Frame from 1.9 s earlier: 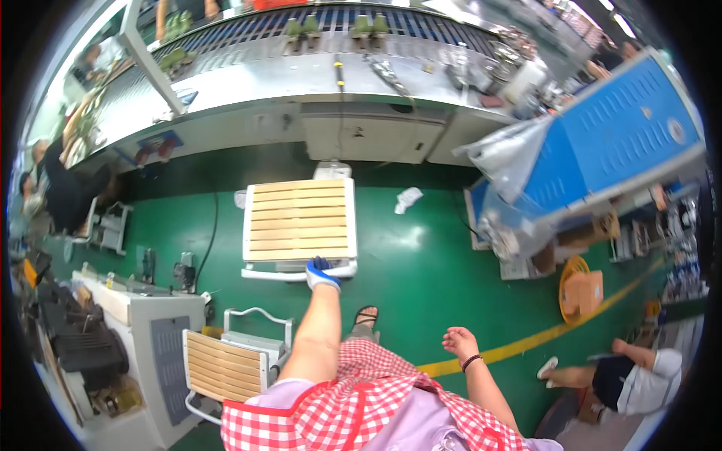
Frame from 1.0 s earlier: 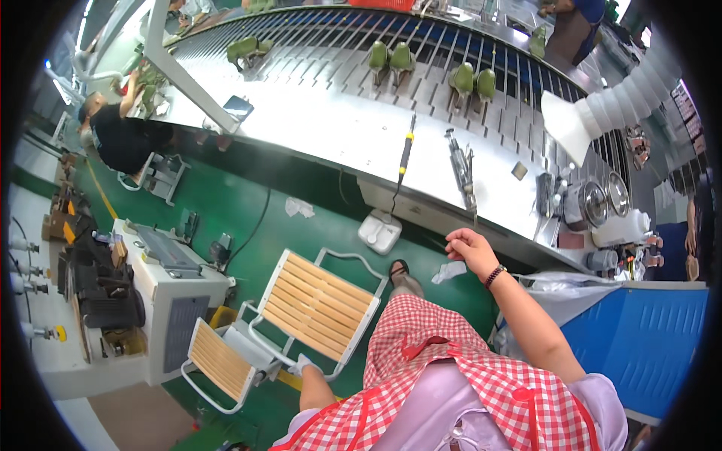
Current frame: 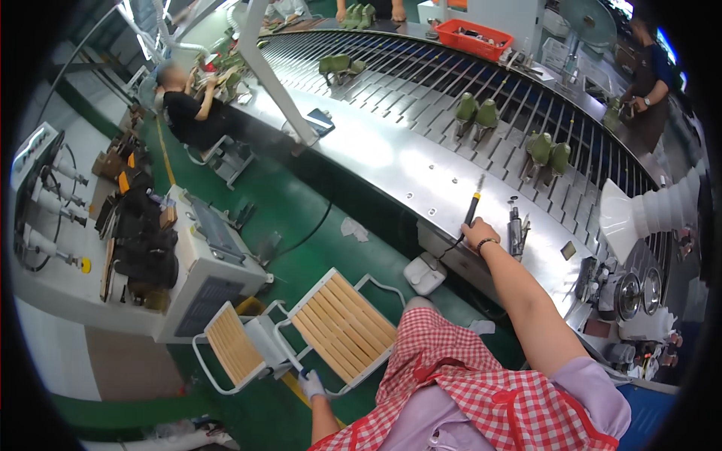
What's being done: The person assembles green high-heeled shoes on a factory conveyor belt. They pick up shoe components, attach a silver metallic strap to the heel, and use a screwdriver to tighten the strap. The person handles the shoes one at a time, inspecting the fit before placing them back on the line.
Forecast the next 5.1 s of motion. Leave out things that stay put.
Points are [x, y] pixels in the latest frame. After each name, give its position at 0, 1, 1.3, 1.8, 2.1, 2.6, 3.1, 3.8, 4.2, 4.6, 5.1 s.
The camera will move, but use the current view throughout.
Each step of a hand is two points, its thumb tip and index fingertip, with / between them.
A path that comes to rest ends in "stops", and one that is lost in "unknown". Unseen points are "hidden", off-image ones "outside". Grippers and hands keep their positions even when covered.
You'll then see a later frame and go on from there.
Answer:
yellow and black soldering iron: [473, 207] [481, 223] [484, 213] hidden hidden hidden [474, 197] stops
high-heeled sandal on a green last: [466, 110] [466, 110] [465, 111] [450, 93] [411, 74] [406, 79] [413, 64] stops
silver-strapped high-heeled sandal: [486, 117] [486, 117] [486, 117] [490, 114] [464, 104] [425, 86] [430, 70] stops
green plastic shoe last: [487, 113] [487, 113] [487, 113] [490, 113] [466, 102] [425, 84] [430, 68] stops
silver-strapped high-heeled sandal: [538, 152] [538, 152] [538, 152] [538, 152] [538, 152] [538, 152] [538, 152] [506, 130] [463, 102] [462, 92] [458, 76]
green plastic shoe last: [539, 148] [539, 148] [539, 148] [539, 148] [539, 148] [539, 148] [539, 148] [507, 129] [462, 100] [459, 88] [455, 66]
silver-strapped high-heeled sandal: [558, 161] [558, 161] [558, 161] [558, 161] [558, 161] [558, 161] [558, 161] [525, 137] [486, 113] [467, 78] [407, 42]
green plastic shoe last: [560, 158] [560, 158] [560, 158] [560, 158] [560, 158] [560, 158] [560, 158] [526, 135] [487, 111] [467, 76] [409, 40]
left hand: [313, 369]/[305, 368] [428, 144]/[425, 128] [469, 127]/[457, 110] [442, 96]/[442, 96] [410, 87]/[409, 80] [405, 99]/[400, 90] [387, 85]/[380, 80] [511, 144]/[502, 127] [457, 114]/[455, 100] [446, 80]/[461, 86] [408, 53]/[423, 56]
right hand: [463, 226]/[475, 227] [471, 249]/[488, 245] [476, 225]/[500, 223] [485, 129]/[505, 127] [466, 117]/[478, 116] [411, 98]/[434, 95] [509, 96]/[525, 93] [517, 147]/[534, 150] [481, 124]/[497, 125] [463, 100]/[484, 93] [435, 68]/[441, 61]

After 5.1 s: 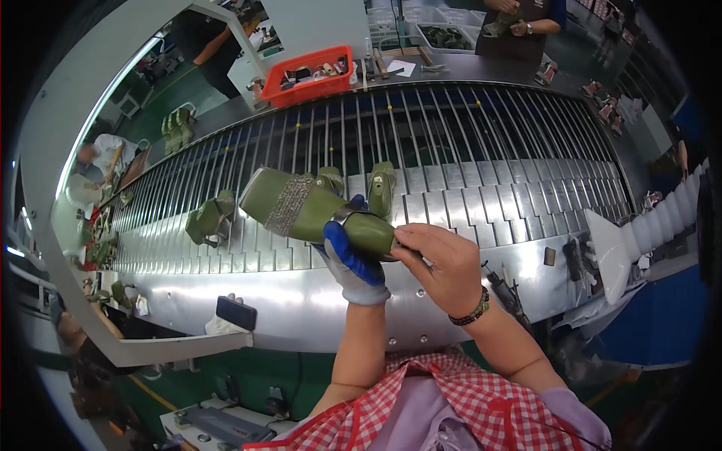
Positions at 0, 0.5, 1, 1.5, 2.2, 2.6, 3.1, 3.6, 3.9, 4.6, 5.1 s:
silver-strapped high-heeled sandal: [310, 211] [302, 232] [304, 238] [289, 243] [293, 233] [353, 270] [356, 293] [364, 203] [399, 200] [412, 198] [276, 128]
green plastic shoe last: [319, 214] [315, 235] [317, 241] [305, 243] [306, 238] [339, 290] [340, 319] [366, 212] [399, 206] [415, 211] [383, 271]
left hand: [323, 227]/[335, 202] [339, 251]/[310, 218] [352, 256]/[306, 222] [340, 258]/[293, 228] [302, 253]/[308, 203] [306, 265]/[390, 248] [314, 294]/[401, 287] [360, 247]/[329, 195] [355, 207]/[373, 187] [348, 197]/[364, 186] [274, 162]/[288, 156]
right hand: [399, 252]/[403, 235] [412, 268]/[414, 254] [415, 264]/[417, 252] [407, 257]/[408, 250] [431, 233]/[431, 233] [402, 223]/[397, 214] [395, 272]/[371, 252] [381, 293]/[398, 229] [412, 274]/[418, 239] [425, 271]/[427, 229] [416, 309]/[397, 285]

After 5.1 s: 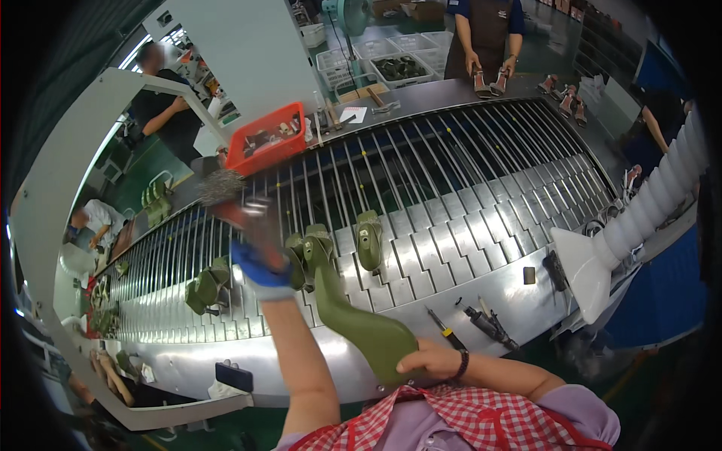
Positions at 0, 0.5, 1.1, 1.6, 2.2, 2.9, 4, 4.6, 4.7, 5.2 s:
silver-strapped high-heeled sandal: [369, 240] [369, 240] [369, 240] [373, 243] [279, 271] [259, 309] [294, 372] [354, 365] [325, 342] [347, 264]
green plastic shoe last: [368, 242] [368, 242] [368, 242] [372, 244] [279, 278] [249, 332] [273, 414] [334, 408] [318, 376] [349, 283]
silver-strapped high-heeled sandal: [243, 209] [326, 248] [443, 220] [461, 225] stops
green plastic shoe last: [363, 327] [452, 186] [472, 154] stops
left hand: [247, 239]/[259, 232] [321, 270]/[344, 263] [358, 263]/[364, 260] [358, 256]/[368, 255] [279, 287]/[302, 264] [265, 334]/[269, 304] [283, 368]/[314, 382] [337, 369]/[390, 381] [298, 340]/[351, 329] [271, 323]/[270, 303]
right hand: [399, 358]/[380, 337] [440, 228]/[446, 218] [443, 236]/[453, 225] [373, 247]/[381, 227] [345, 319]/[342, 305] [351, 366]/[348, 364] [363, 355]/[364, 353] [369, 318]/[362, 305] [384, 377]/[368, 323] [375, 343]/[381, 297]

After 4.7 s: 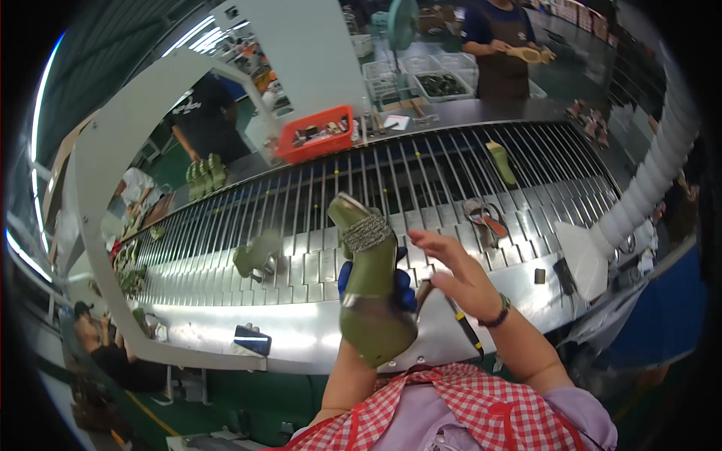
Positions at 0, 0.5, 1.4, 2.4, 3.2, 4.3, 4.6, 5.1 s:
high-heeled sandal on a green last: [346, 228] [346, 228] [346, 228] [346, 228] hidden [323, 241] [325, 235] [309, 244]
silver-strapped high-heeled sandal: [367, 224] [367, 224] [367, 224] [367, 224] [367, 224] [371, 222] [383, 235] [326, 250]
green plastic shoe last: [366, 223] [366, 223] [366, 223] [366, 223] [366, 223] [372, 222] [386, 234] [330, 256]
silver-strapped high-heeled sandal: [373, 274] [395, 218] [383, 237] [385, 234] [349, 252] [460, 227] stops
green plastic shoe last: [371, 286] [406, 219] [392, 240] [394, 249] [439, 172] stops
left hand: [358, 260]/[400, 256] [334, 251]/[334, 237] [331, 244]/[341, 270] [334, 231]/[344, 241] [337, 268]/[355, 262] [327, 253]/[325, 251] [312, 249]/[301, 240] [318, 250]/[347, 240]
right hand: [426, 280]/[416, 242] [415, 273]/[421, 243] [401, 308]/[412, 269] [385, 300]/[373, 291] [398, 261]/[393, 247] [368, 242]/[384, 226] [375, 242]/[381, 238] [355, 305]/[355, 261]

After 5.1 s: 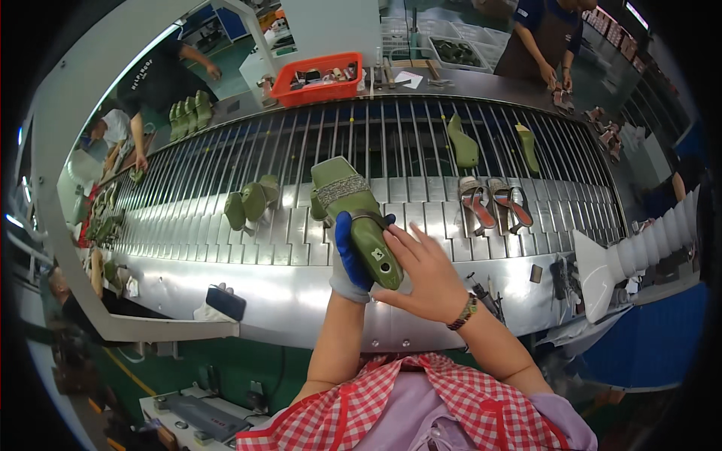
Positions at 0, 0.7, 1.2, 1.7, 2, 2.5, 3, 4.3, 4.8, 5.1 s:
silver-strapped high-heeled sandal: [353, 214] [335, 223] [370, 276] [401, 305] [389, 315] [398, 230] [384, 224] [353, 240] [358, 242] [347, 240]
green plastic shoe last: [359, 223] [341, 228] [347, 290] [374, 320] [360, 326] [401, 237] [388, 226] [364, 250] [371, 251] [363, 251]
left hand: [340, 212]/[374, 204] [335, 228]/[338, 202] [330, 244]/[396, 233] [347, 273]/[422, 278] [337, 282]/[397, 265] [357, 254]/[320, 199] [336, 212]/[354, 210] [322, 235]/[341, 235] [331, 228]/[351, 231] [320, 220]/[342, 217]
right hand: [384, 285]/[392, 234] [402, 288]/[405, 280] [428, 228]/[422, 235] [417, 249]/[407, 219] [412, 251]/[398, 219] [399, 274]/[405, 237] [392, 278]/[407, 249] [374, 294]/[364, 275] [377, 301]/[368, 286] [369, 306]/[361, 290]

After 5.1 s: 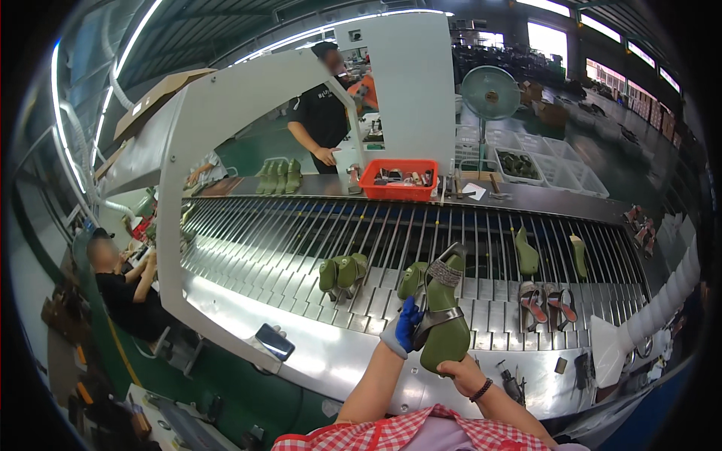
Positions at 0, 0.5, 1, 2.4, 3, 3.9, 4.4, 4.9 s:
yellow and black soldering iron: [511, 383] [511, 383] [511, 383] [511, 383] [472, 388] [497, 333] [475, 340] [462, 371]
silver-strapped high-heeled sandal: [440, 309] [361, 263] [418, 296] [429, 313] [419, 311] [411, 307] [414, 310] [401, 307]
green plastic shoe last: [447, 321] [460, 330] [478, 251] stops
left hand: [409, 295]/[425, 298] [338, 271]/[359, 267] [433, 340]/[438, 337] [422, 320]/[443, 302] [406, 314]/[426, 301] [404, 317]/[413, 302] [410, 321]/[419, 305] [390, 312]/[405, 294]
right hand: [441, 366]/[436, 354] [456, 354]/[453, 355] [442, 315]/[434, 302] [498, 352]/[500, 343] [477, 403]/[468, 400] [507, 356]/[516, 336] [483, 362]/[489, 346] [475, 389]/[476, 374]

